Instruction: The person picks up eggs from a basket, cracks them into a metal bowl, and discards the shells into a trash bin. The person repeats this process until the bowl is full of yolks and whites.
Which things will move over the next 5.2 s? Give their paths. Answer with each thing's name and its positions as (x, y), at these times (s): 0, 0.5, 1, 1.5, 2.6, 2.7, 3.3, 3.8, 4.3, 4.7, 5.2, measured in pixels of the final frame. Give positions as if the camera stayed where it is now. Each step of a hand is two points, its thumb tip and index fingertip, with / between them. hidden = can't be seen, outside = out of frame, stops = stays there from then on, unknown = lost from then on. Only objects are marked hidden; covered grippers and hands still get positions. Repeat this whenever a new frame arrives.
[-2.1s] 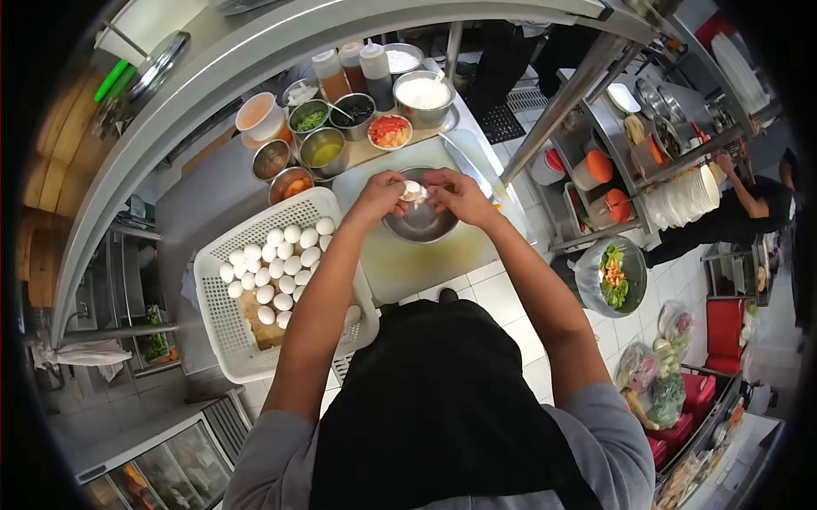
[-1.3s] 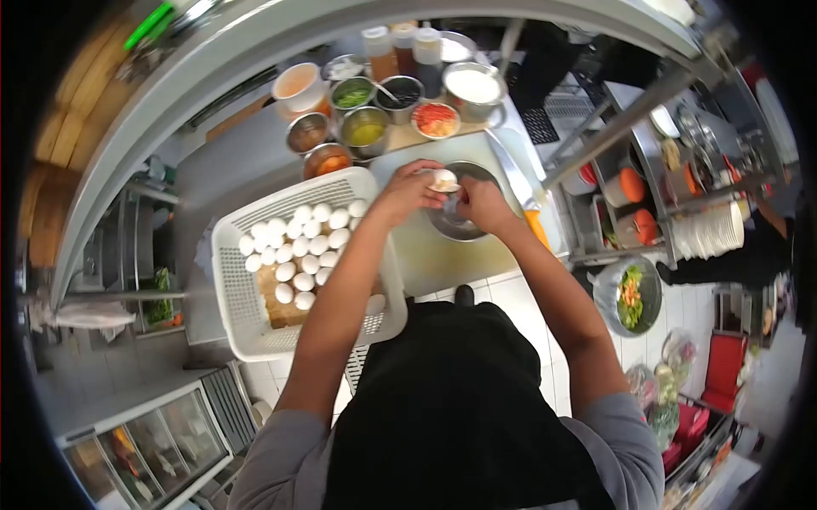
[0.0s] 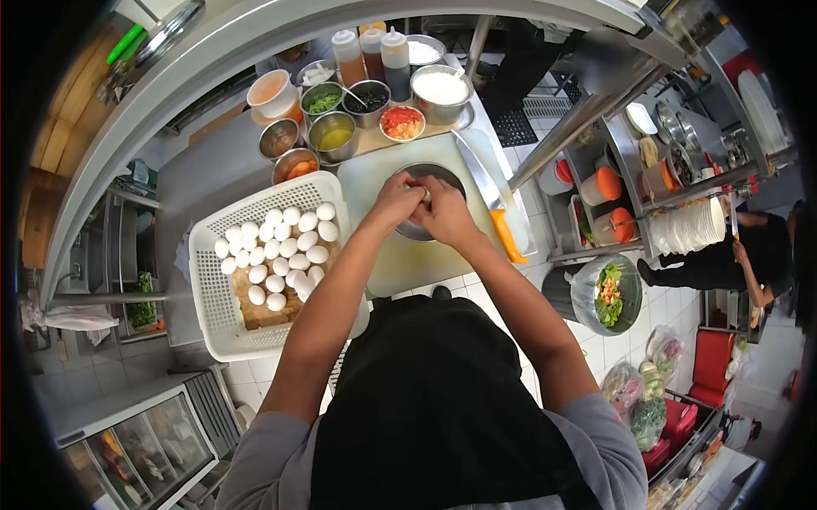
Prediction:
white egg: (423, 194) (421, 191) (423, 191) (425, 193) (448, 185) (455, 185) (654, 302) hidden hidden hidden hidden
white egg: hidden hidden hidden hidden hidden hidden hidden hidden hidden (356, 227) (572, 183)
white egg: hidden hidden hidden hidden hidden hidden hidden hidden hidden (290, 216) (410, 203)
left hand: (422, 192)/(421, 189) (421, 188)/(419, 187) (421, 188)/(424, 186) (415, 189)/(423, 182) (439, 190)/(448, 179) (443, 193)/(450, 180) (288, 230)/(284, 215) (298, 229)/(292, 204) (296, 227)/(295, 213) (290, 219)/(298, 205) (422, 210)/(434, 196)
right hand: (416, 207)/(419, 184) (416, 203)/(426, 185) (427, 198)/(425, 181) (432, 198)/(427, 184) (448, 196)/(438, 172) (456, 201)/(445, 172) (647, 304)/(648, 302) (410, 250)/(398, 235) (323, 238)/(322, 232) (351, 246)/(347, 222) (582, 184)/(576, 174)

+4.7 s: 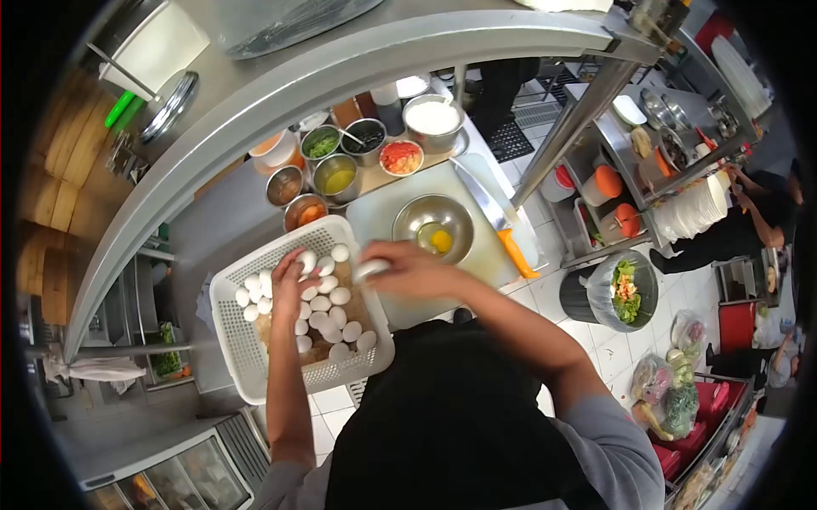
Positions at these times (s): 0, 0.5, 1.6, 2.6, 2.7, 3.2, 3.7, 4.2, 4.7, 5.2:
white egg: (371, 268) (571, 192) (444, 228) (432, 223) (439, 219) (622, 247) hidden hidden hidden hidden
white egg: (306, 261) (419, 237) (425, 247) hidden hidden (434, 221) (493, 224) (554, 165) (453, 221) (429, 226)
left hand: (306, 264)/(312, 250) (432, 242)/(441, 226) (443, 230)/(444, 220) (428, 228)/(431, 209) (438, 226)/(437, 209) (432, 212)/(441, 204) (503, 233)/(495, 216) (442, 229)/(444, 224) (456, 228)/(458, 209) (427, 230)/(428, 218)
right hand: (370, 286)/(362, 264) (580, 190)/(573, 181) (450, 233)/(451, 218) (457, 235)/(443, 219) (453, 230)/(442, 212) (630, 255)/(621, 240) (499, 247)/(503, 215) (560, 163)/(558, 156) (464, 212)/(457, 213) (432, 239)/(432, 216)

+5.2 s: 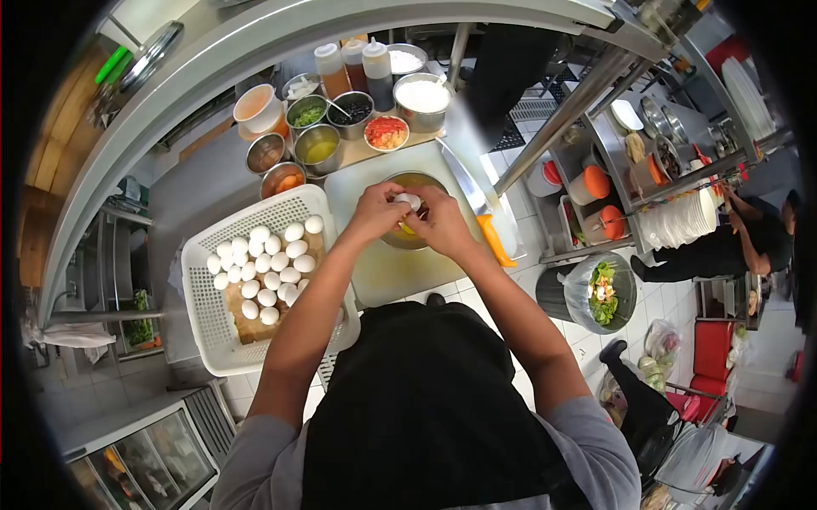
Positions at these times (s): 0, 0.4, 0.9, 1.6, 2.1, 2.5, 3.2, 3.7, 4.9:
white egg: (407, 203) (410, 204) (400, 205) (560, 296) (614, 332) hidden hidden hidden hidden
white egg: hidden hidden hidden hidden hidden hidden (547, 179) (535, 183) (410, 207)
left hand: (405, 207)/(407, 195) (410, 209)/(405, 199) (396, 209)/(392, 188) (286, 231)/(266, 222) (304, 236)/(293, 219) (284, 224)/(283, 213) (391, 225)/(396, 222) (407, 221)/(411, 207) (413, 211)/(408, 201)
right hand: (408, 216)/(410, 193) (408, 221)/(404, 197) (407, 215)/(395, 194) (557, 293)/(548, 289) (626, 328)/(619, 320) (595, 308)/(596, 300) (548, 179)/(550, 169) (543, 181)/(528, 176) (411, 217)/(409, 198)

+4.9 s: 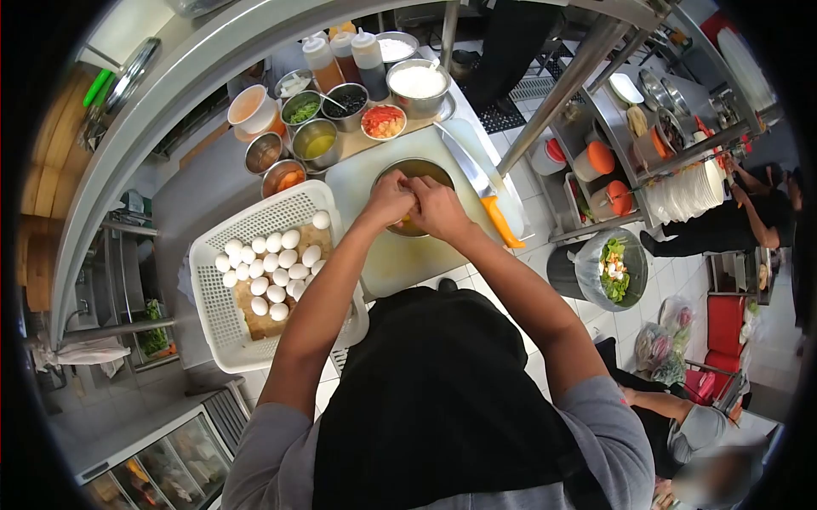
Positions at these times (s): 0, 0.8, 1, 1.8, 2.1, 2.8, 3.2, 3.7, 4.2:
white egg: (412, 194) (560, 216) (635, 264) hidden hidden hidden hidden hidden hidden
white egg: hidden (385, 180) (434, 186) (567, 138) (550, 158) (420, 187) (410, 192) (427, 178) (614, 254)
left hand: (416, 198)/(410, 188) (387, 158)/(396, 157) (434, 177)/(442, 161) (446, 181)/(448, 174) (444, 178)/(447, 166) (420, 194)/(420, 183) (408, 198)/(406, 183) (395, 188)/(384, 170) (321, 260)/(311, 240)
right hand: (414, 204)/(411, 185) (565, 227)/(563, 212) (615, 268)/(621, 266) (567, 138)/(567, 130) (555, 159)/(548, 149) (425, 199)/(424, 176) (428, 202)/(418, 180) (431, 189)/(426, 169) (628, 249)/(617, 242)

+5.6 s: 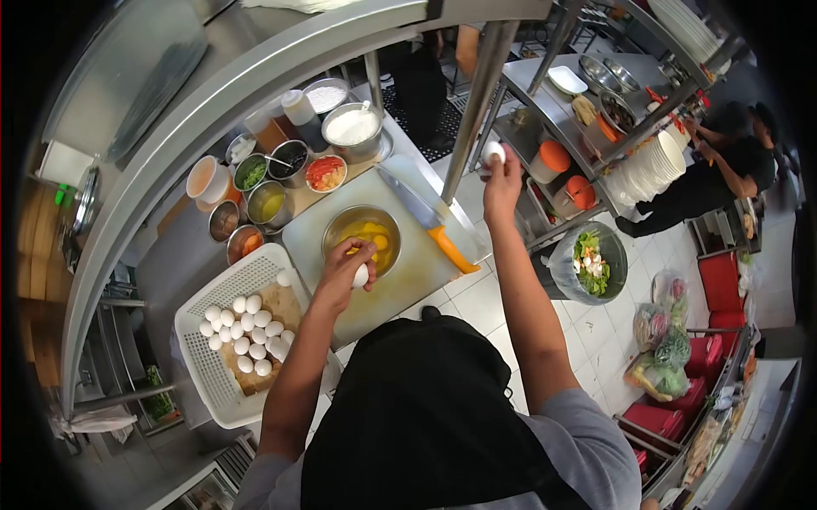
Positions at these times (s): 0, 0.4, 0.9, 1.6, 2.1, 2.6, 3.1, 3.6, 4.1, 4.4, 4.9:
white egg: (493, 154) (432, 209) (364, 233) (366, 236) (358, 233) (369, 219) (459, 235) hidden hidden hidden hidden
white egg: (359, 274) hidden hidden (356, 259) hidden hidden hidden (450, 243) (500, 186) (501, 151) (434, 205)
left hand: (372, 243)/(373, 249) (382, 238)/(382, 219) (360, 239)/(360, 229) (366, 243)/(363, 230) (358, 241)/(357, 225) (364, 226)/(361, 217) (459, 234)/(457, 217) (465, 203)/(465, 214) (408, 195)/(425, 210) (360, 239)/(363, 237) (370, 234)/(370, 216)
right hand: (489, 156)/(492, 147) (446, 201)/(434, 197) (368, 242)/(366, 221) (366, 249)/(361, 229) (372, 240)/(354, 225) (372, 232)/(362, 208) (471, 223)/(456, 218) (528, 263)/(533, 235) (491, 199)/(493, 179) (501, 152)/(503, 144) (448, 196)/(435, 197)

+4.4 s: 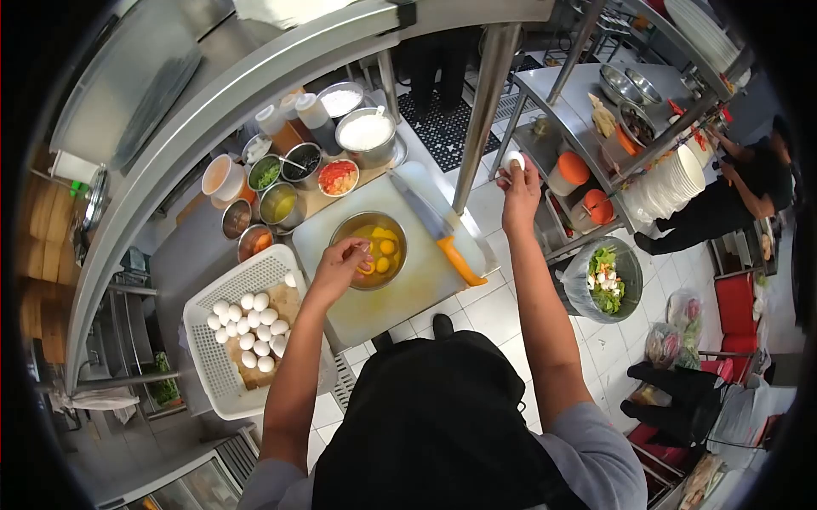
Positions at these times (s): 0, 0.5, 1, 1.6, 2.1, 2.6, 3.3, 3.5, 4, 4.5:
white egg: (513, 162) (440, 216) (368, 247) (370, 239) (349, 237) (462, 248) hidden hidden hidden hidden
white egg: hidden hidden hidden hidden hidden hidden (261, 299) (247, 298) (406, 271) (490, 169)
white egg: hidden hidden hidden hidden hidden hidden hidden hidden (373, 287) (353, 291)
left hand: (365, 246)/(369, 244) (374, 242)/(375, 224) (367, 252)/(370, 237) (374, 238)/(370, 237) (349, 247)/(350, 223) (265, 290)/(253, 274) (270, 304)/(256, 297) (256, 298)/(246, 296) (373, 268)/(381, 282) (365, 268)/(366, 266)
right hand: (513, 163)/(516, 154) (455, 207)/(442, 207) (371, 243)/(374, 238) (367, 259)/(365, 235) (375, 246)/(352, 233) (474, 257)/(463, 242) (505, 297)/(504, 286) (458, 285)/(454, 267) (415, 281)/(415, 255) (494, 164)/(494, 157)

